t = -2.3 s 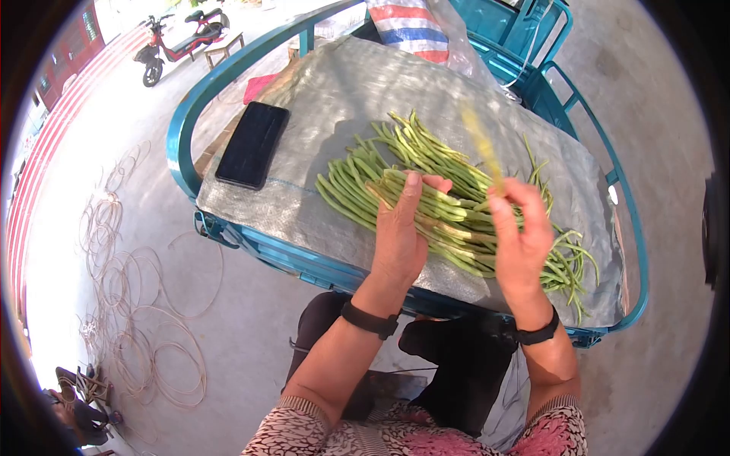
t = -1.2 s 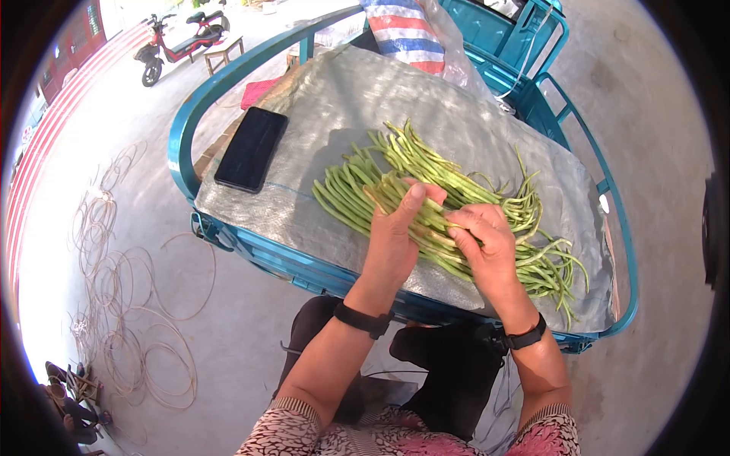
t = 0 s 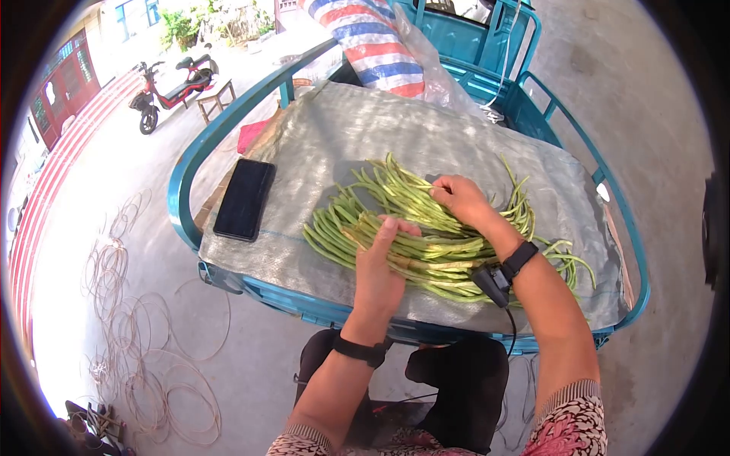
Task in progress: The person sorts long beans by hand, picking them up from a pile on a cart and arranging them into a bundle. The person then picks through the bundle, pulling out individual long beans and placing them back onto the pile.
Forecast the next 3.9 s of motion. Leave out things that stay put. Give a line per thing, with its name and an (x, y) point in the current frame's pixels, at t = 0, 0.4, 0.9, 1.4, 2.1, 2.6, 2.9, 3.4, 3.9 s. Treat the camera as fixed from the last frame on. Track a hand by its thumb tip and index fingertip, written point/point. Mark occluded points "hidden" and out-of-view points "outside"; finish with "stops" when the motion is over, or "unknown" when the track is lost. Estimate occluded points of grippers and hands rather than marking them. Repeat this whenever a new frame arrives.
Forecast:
bundle of long beans: (420, 249) (421, 248) (419, 247) (418, 251) (407, 257) (413, 249) (412, 251) (419, 253) (421, 252)
few pale long beans: (439, 205) (471, 174) (472, 205) (470, 241) (439, 228) (458, 222) (467, 241) hidden hidden
thin green long bean: hidden hidden hidden hidden hidden hidden hidden (572, 191) (563, 177)
left hand: (390, 220)/(394, 220) (393, 216)/(399, 209) (384, 217)/(402, 207) (384, 220)/(392, 212) (398, 228)/(399, 205) (395, 225)/(402, 208) (392, 224)/(394, 208) (394, 221)/(394, 214) (398, 221)/(403, 208)
right hand: (432, 192)/(434, 185) (476, 179)/(469, 171) (480, 208)/(471, 195) (472, 257)/(472, 239) (443, 238)/(442, 229) (465, 226)/(464, 214) (471, 249)/(463, 234) (581, 165)/(570, 157) (529, 149)/(528, 118)

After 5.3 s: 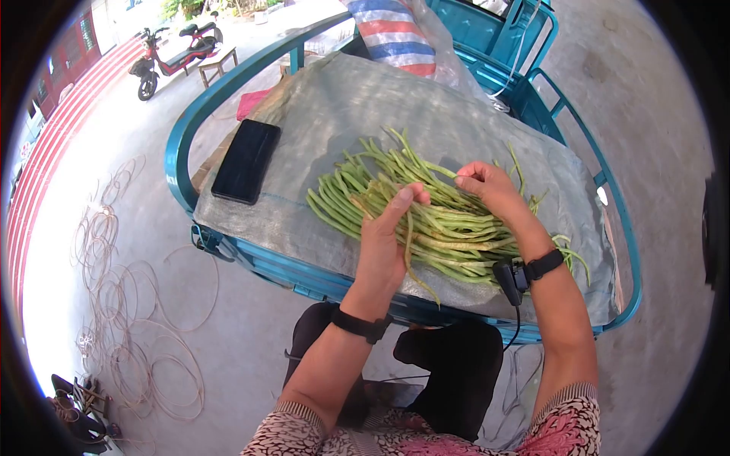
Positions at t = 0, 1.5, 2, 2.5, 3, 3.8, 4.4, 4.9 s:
bundle of long beans: (431, 221) (446, 229) (441, 230) (435, 226) (431, 225) (434, 225) (429, 225) (431, 220)
green long bean: (454, 176) (517, 230) hidden hidden hidden hidden hidden hidden
thick green long bean: hidden hidden hidden (456, 188) (496, 190) (535, 209) (475, 214) (466, 221)
left hand: (407, 192)/(416, 186) (402, 190)/(410, 195) (404, 190)/(412, 191) (405, 191)/(413, 193) (406, 190)/(401, 175) (409, 194)/(404, 179) (407, 201)/(402, 182) (413, 195)/(408, 183)
right hand: (457, 180)/(459, 179) (579, 197)/(573, 176) (458, 193)/(461, 184) (456, 195)/(461, 185) (499, 203)/(497, 192) (514, 225)/(511, 215) (470, 227)/(469, 215) (464, 230)/(466, 216)

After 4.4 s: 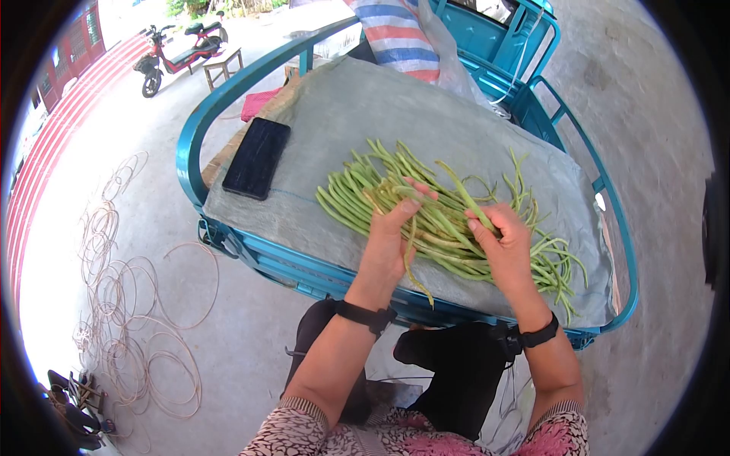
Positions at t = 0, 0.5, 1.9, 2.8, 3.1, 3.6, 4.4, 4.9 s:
bundle of long beans: (436, 222) (437, 218) (435, 225) (450, 233) (444, 229) (440, 225) (438, 225) (434, 228)
thick green long bean: (479, 213) (470, 219) (450, 220) hidden hidden hidden hidden hidden
pair of slender long beans: hidden hidden hidden (440, 185) (452, 177) (469, 182) (490, 184) hidden
left hand: (416, 199)/(411, 181) (421, 193)/(416, 182) (418, 199)/(417, 188) (428, 206)/(424, 201) (420, 200)/(418, 193) (419, 195)/(422, 179) stops
right hand: (474, 225)/(473, 214) (468, 228)/(470, 215) (456, 228)/(457, 221) (436, 203)/(442, 183) (450, 185)/(457, 184) (466, 192)/(467, 186) (489, 196)/(487, 181) (442, 224)/(433, 193)

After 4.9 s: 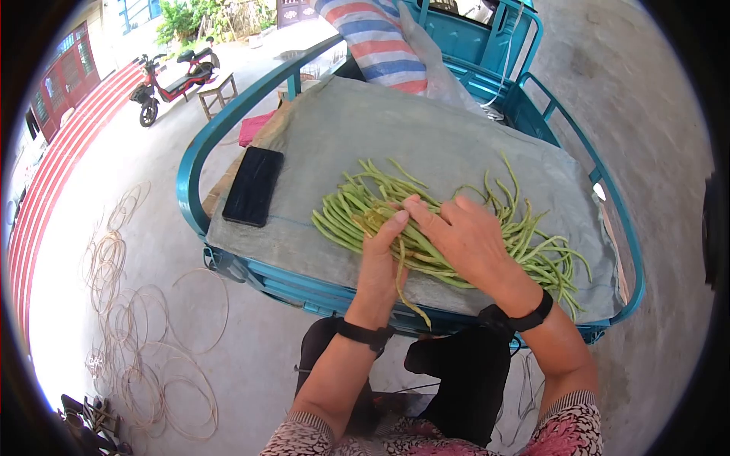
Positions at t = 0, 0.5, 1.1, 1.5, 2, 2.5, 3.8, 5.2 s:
light green long bean: hidden hidden hidden (426, 203) (446, 186) (435, 224) hidden hidden
left hand: (403, 212)/(407, 199) (402, 211)/(395, 198) (405, 215)/(402, 204) (405, 214)/(401, 205) (404, 214)/(411, 196) (406, 219)/(410, 202) (412, 217)/(382, 195) (406, 216)/(405, 205)

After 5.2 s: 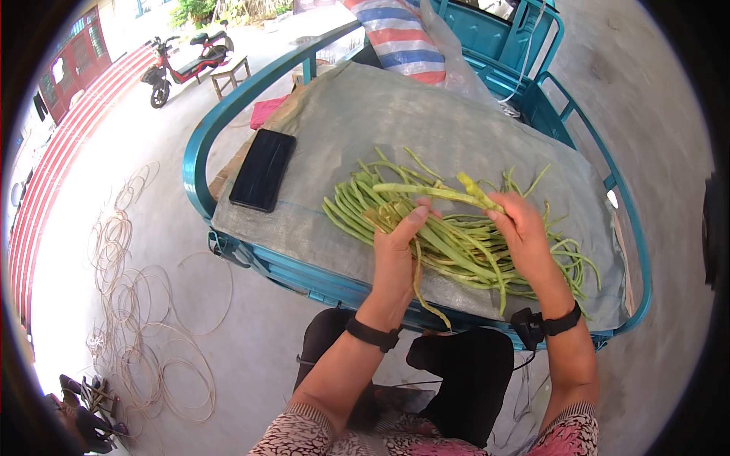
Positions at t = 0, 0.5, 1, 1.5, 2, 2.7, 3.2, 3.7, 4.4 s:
bundle of long beans: (443, 237) (442, 237) (442, 238) (441, 239) (439, 234) (438, 234) (427, 239) (446, 254) (444, 251)
thick yellow-green long beans: (479, 201) (486, 222) (484, 240) (498, 236) (457, 212) (438, 198) (420, 200) hidden hidden
left hand: (423, 210)/(422, 198) (421, 215)/(429, 195) (421, 211)/(425, 204) (424, 213)/(424, 204) (423, 210)/(423, 203) (423, 209)/(418, 192) (424, 208)/(413, 191) (443, 255)/(427, 215) (440, 254)/(428, 221)
right hand: (493, 214)/(489, 201) (501, 237)/(497, 219) (490, 245)/(486, 231) (488, 232)/(485, 241) (459, 227)/(457, 210) (443, 197)/(451, 179) (431, 209)/(439, 195) (459, 209)/(462, 180) (448, 212)/(453, 202)

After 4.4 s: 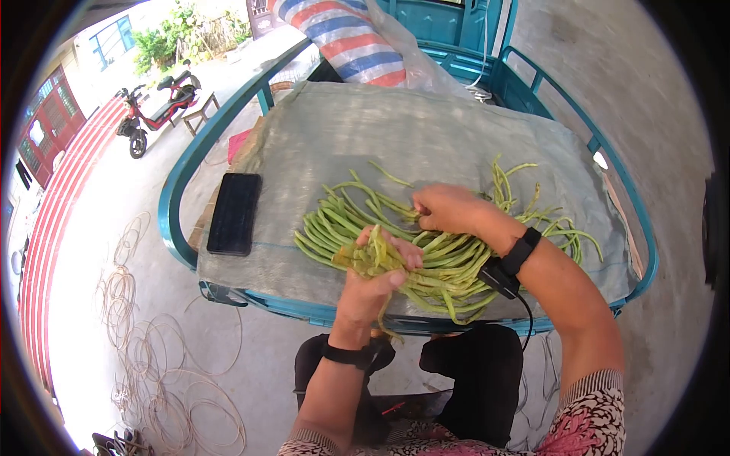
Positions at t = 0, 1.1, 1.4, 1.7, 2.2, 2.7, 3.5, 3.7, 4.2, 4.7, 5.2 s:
bundle of long beans: (411, 271) (403, 254) (401, 257) (403, 255) (402, 253) (396, 254) (407, 267) (410, 273) (408, 274) (407, 276) (405, 270)
few blemished long beans: (417, 213) (464, 239) (465, 232) (439, 224) (397, 217) (386, 217) hidden hidden hidden hidden hidden
short thin green bean: (390, 176) (390, 176) (390, 176) (390, 176) (390, 176) (390, 176) (390, 176) (390, 176) (390, 176) (394, 153) (399, 124)
left hand: (405, 276)/(390, 242) (377, 239)/(376, 212) (376, 240)/(375, 214) (377, 242)/(366, 208) (380, 243)/(376, 215) (377, 241)/(374, 213) (390, 267)/(381, 228) (397, 285)/(389, 237) (398, 283)/(392, 240) (402, 290)/(395, 239) (390, 274)/(387, 233)
right hand: (422, 219)/(426, 208) (477, 251)/(470, 234) (485, 233)/(481, 219) (467, 224)/(458, 204) (424, 225)/(408, 208) (406, 226)/(403, 214) (451, 204)/(444, 186) (445, 209)/(435, 193) (422, 198)/(406, 183) (384, 200)/(373, 193) (394, 135)/(395, 120)

